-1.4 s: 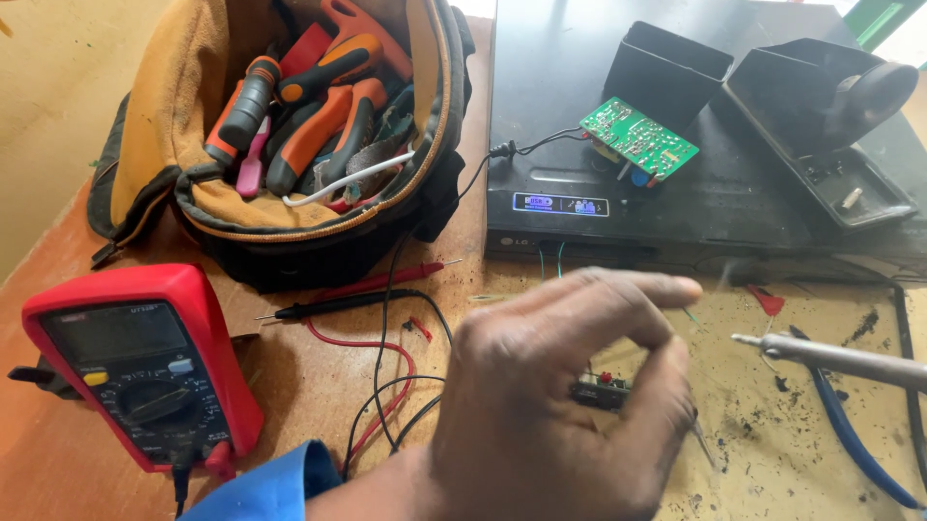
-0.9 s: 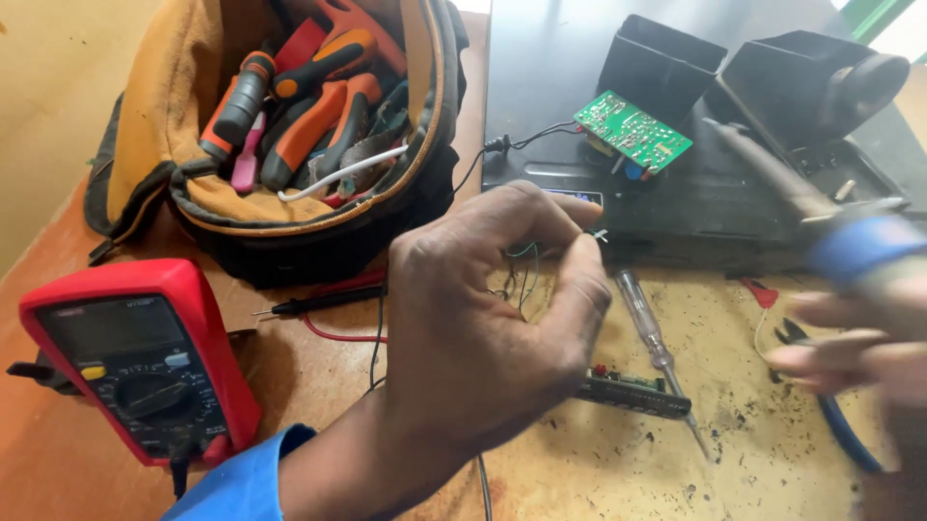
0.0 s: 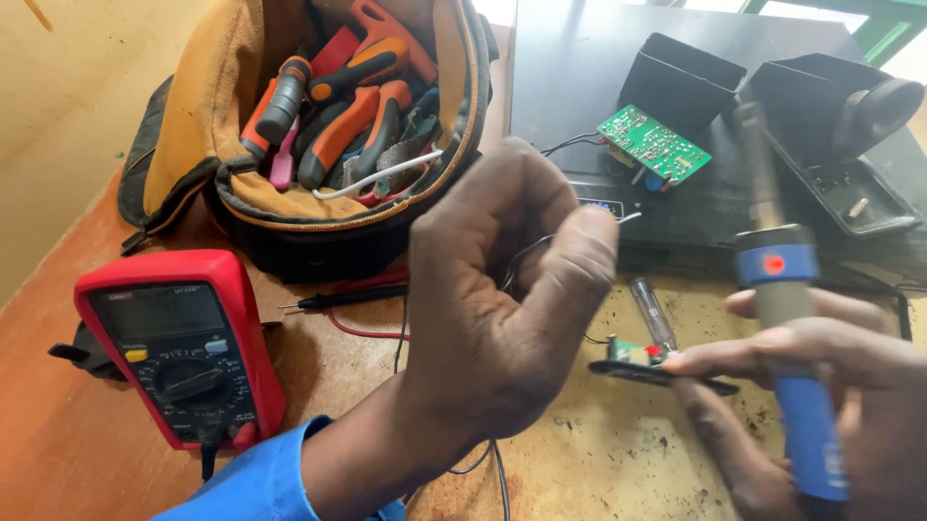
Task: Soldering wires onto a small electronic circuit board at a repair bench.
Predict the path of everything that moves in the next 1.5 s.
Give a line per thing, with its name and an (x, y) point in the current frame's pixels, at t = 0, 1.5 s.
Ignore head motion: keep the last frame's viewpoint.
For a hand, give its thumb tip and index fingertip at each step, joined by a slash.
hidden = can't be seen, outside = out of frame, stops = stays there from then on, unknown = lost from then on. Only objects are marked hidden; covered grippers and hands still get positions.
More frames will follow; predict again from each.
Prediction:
small green circuit board with black faceplate: (655, 368) (785, 381)
left hand: (603, 212)/(556, 265) (717, 394)/(675, 377)
right hand: (680, 372)/(754, 330) (877, 386)/(855, 346)

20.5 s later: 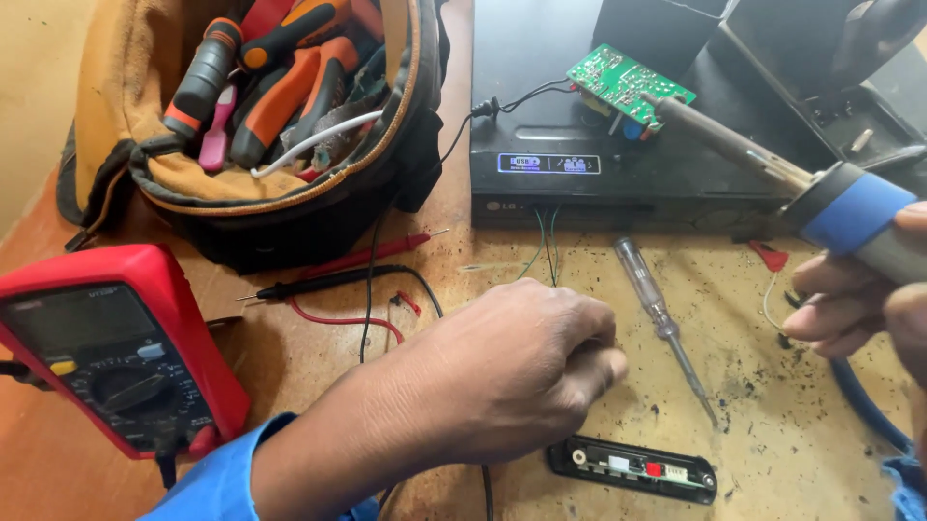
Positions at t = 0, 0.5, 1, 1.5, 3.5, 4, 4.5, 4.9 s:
blue soldering iron: (855, 213) (780, 228) (744, 247) (751, 246) (856, 237) (843, 279) (829, 324) (817, 300)
small green circuit board with black faceplate: (633, 469) (641, 470) (642, 450) (647, 429) (679, 389) (654, 393) stops
short piece of solder wire: hidden hidden hidden hidden (604, 361) (575, 331) (585, 328) (592, 340)
left hand: (619, 362)/(563, 382) (569, 463)/(571, 452) (575, 431)/(576, 437) (593, 417)/(566, 410) (631, 389)/(594, 387) (597, 350)/(574, 361) (599, 345)/(579, 354) (607, 339)/(582, 348)
right hand: outside/(877, 218) (821, 307)/(803, 246) (743, 330)/(716, 300) (755, 307)/(751, 244) (901, 329)/(878, 340) unknown

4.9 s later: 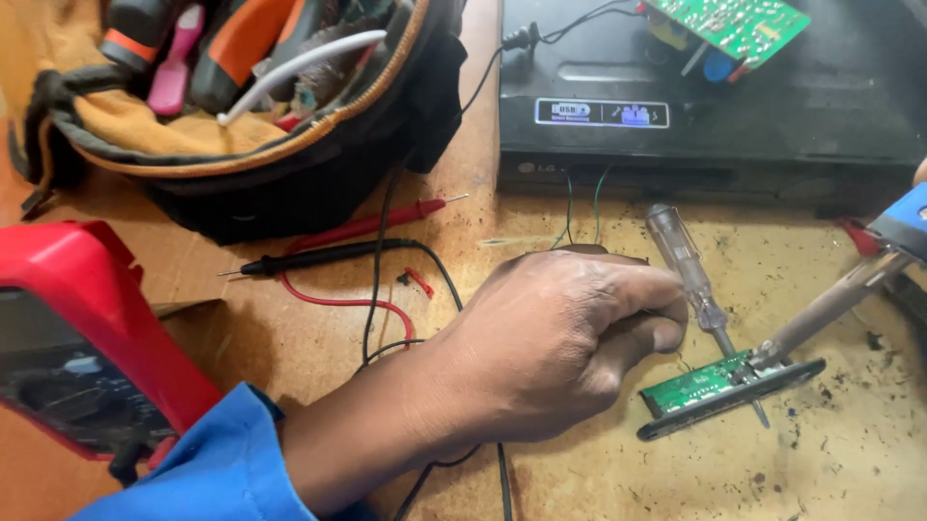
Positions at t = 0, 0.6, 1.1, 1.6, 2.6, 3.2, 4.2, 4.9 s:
blue soldering iron: (866, 278) (925, 222) outside outside (863, 257) (885, 260) outside (880, 265)
small green circuit board with black faceplate: (720, 391) (740, 388) (781, 437) (802, 408) (703, 381) (682, 302) (682, 354) (681, 358)
short piece of solder wire: (653, 333) (676, 367) hidden hidden hidden (606, 285) (619, 323) (622, 330)
left hand: (671, 334)/(637, 342) (618, 418)/(737, 391) outside/(762, 517) outside (654, 376)/(650, 347) (638, 322)/(609, 305) (609, 344)/(619, 351) (613, 360)/(621, 350)

